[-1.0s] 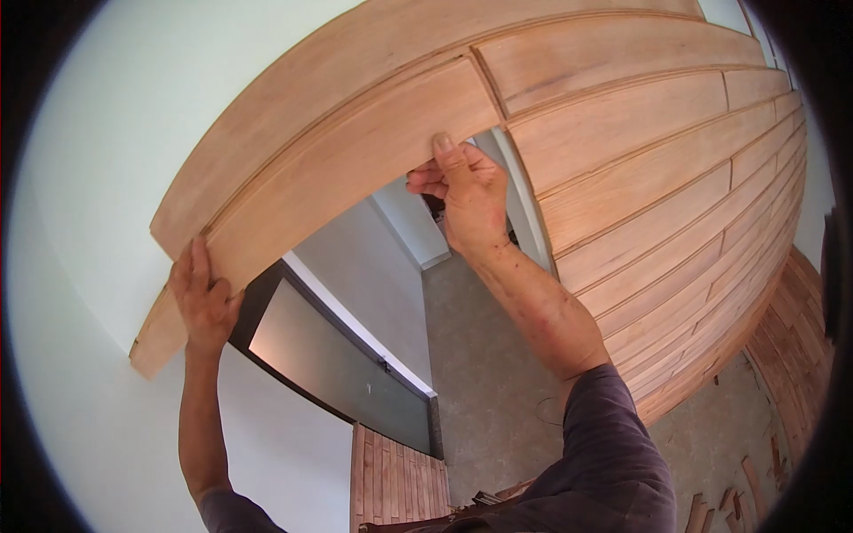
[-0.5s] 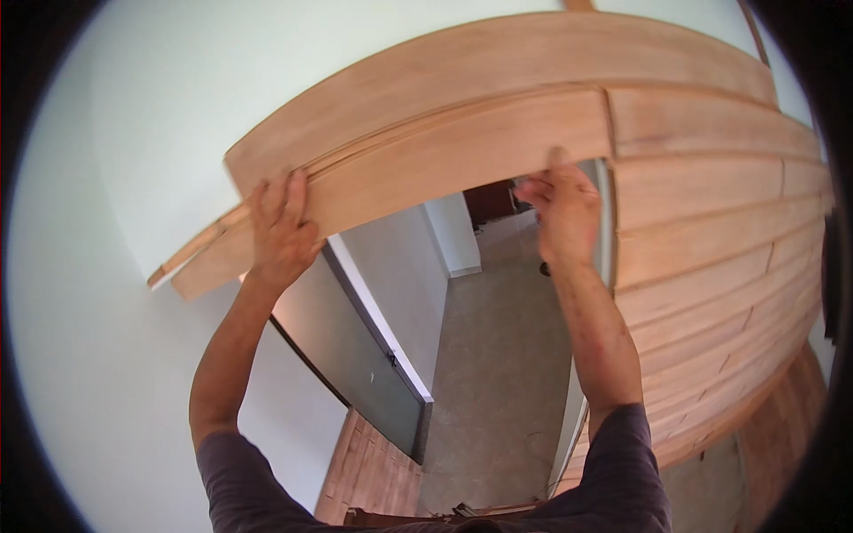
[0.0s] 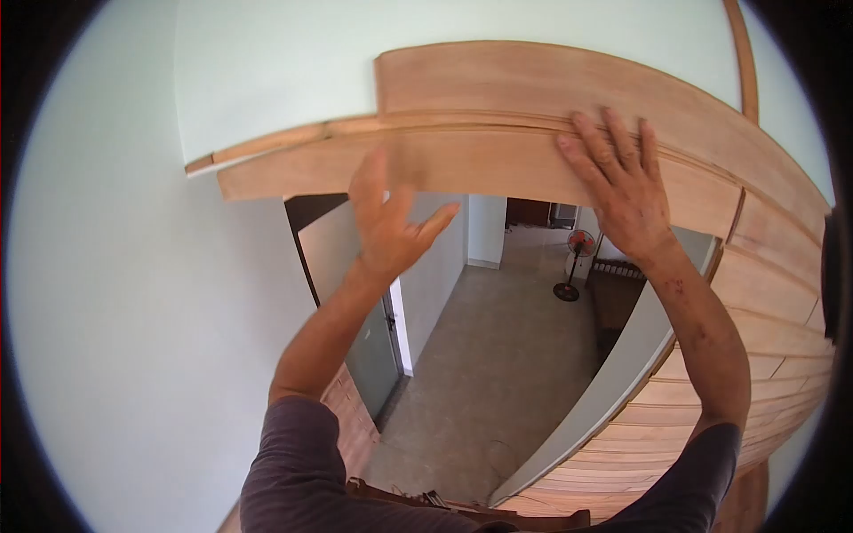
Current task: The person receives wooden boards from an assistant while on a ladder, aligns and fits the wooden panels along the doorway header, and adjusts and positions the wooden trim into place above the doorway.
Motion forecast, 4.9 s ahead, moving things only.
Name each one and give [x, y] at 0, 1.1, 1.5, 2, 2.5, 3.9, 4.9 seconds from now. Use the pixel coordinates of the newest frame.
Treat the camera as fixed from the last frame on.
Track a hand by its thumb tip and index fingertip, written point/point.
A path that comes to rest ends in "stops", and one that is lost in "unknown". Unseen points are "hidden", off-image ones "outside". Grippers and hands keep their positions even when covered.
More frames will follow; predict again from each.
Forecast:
long light wooden plank: [446, 160] [471, 153] [511, 152] [514, 153] [516, 151] [417, 150] [441, 149]
left hand: [438, 199]/[420, 188] [401, 155]/[425, 162] [400, 154]/[422, 150] [400, 151]/[421, 150] [414, 153]/[435, 142] [253, 167]/[273, 157] [246, 174]/[273, 164]
right hand: [607, 182]/[564, 140] [519, 130]/[529, 51] [699, 114]/[730, 84] [762, 145]/[771, 130] [764, 153]/[777, 133] [605, 188]/[565, 123] [486, 182]/[446, 110]

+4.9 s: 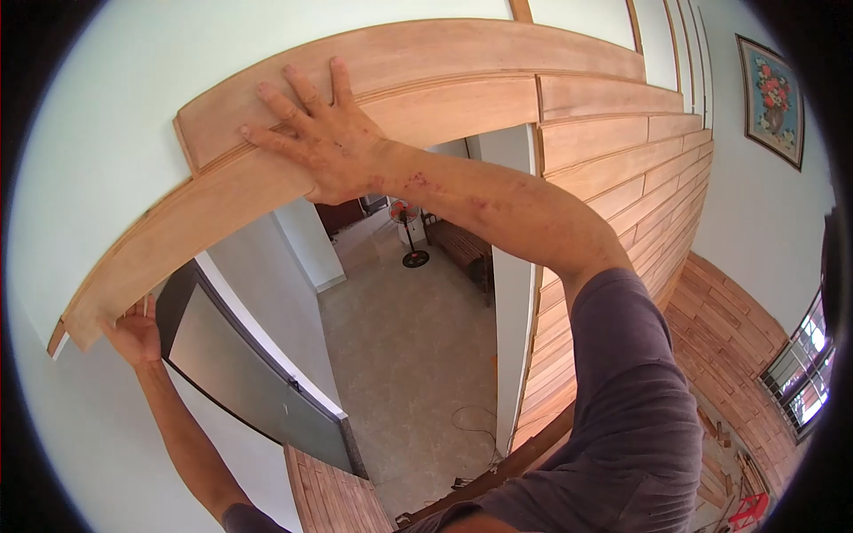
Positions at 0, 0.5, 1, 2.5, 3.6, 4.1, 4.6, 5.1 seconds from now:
long light wooden plank: [253, 184] [254, 183] [231, 193] [228, 196] [259, 179] [295, 157] [317, 147] [270, 162]
left hand: [97, 316]/[114, 292] [95, 315]/[105, 302] [67, 330]/[78, 326] [96, 308]/[104, 287] [180, 239]/[193, 226] [170, 238]/[181, 221] [170, 235]/[179, 217] [173, 231]/[187, 214]
right hand: [309, 187]/[250, 137] [318, 177]/[254, 144] [324, 165]/[245, 142] [429, 112]/[372, 90] [412, 207]/[377, 186] [399, 124]/[367, 90] [399, 123]/[370, 91] [383, 367]/[356, 354]

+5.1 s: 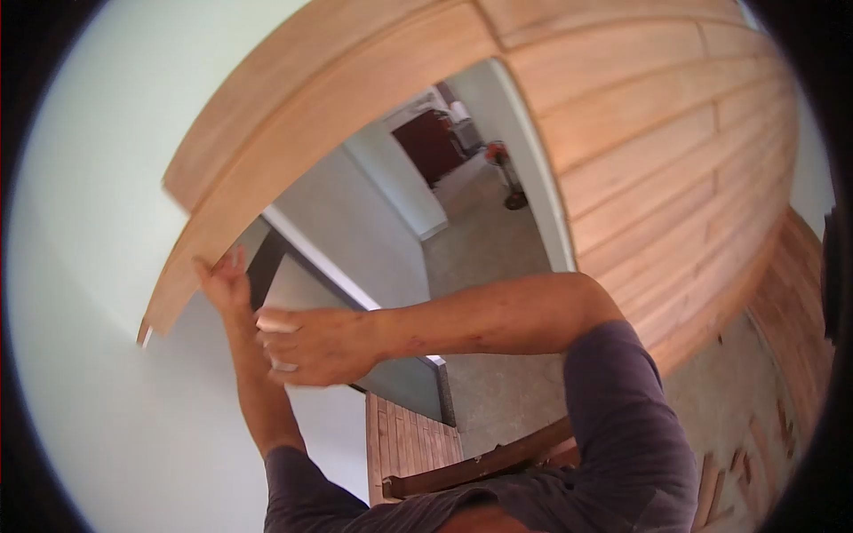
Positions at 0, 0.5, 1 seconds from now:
long light wooden plank: [260, 180] [230, 212] [219, 220]
left hand: [195, 260]/[205, 243] [192, 261]/[206, 243] [288, 356]/[294, 359]
right hand: [302, 364]/[283, 352] [259, 210]/[219, 195] [271, 207]/[218, 202]

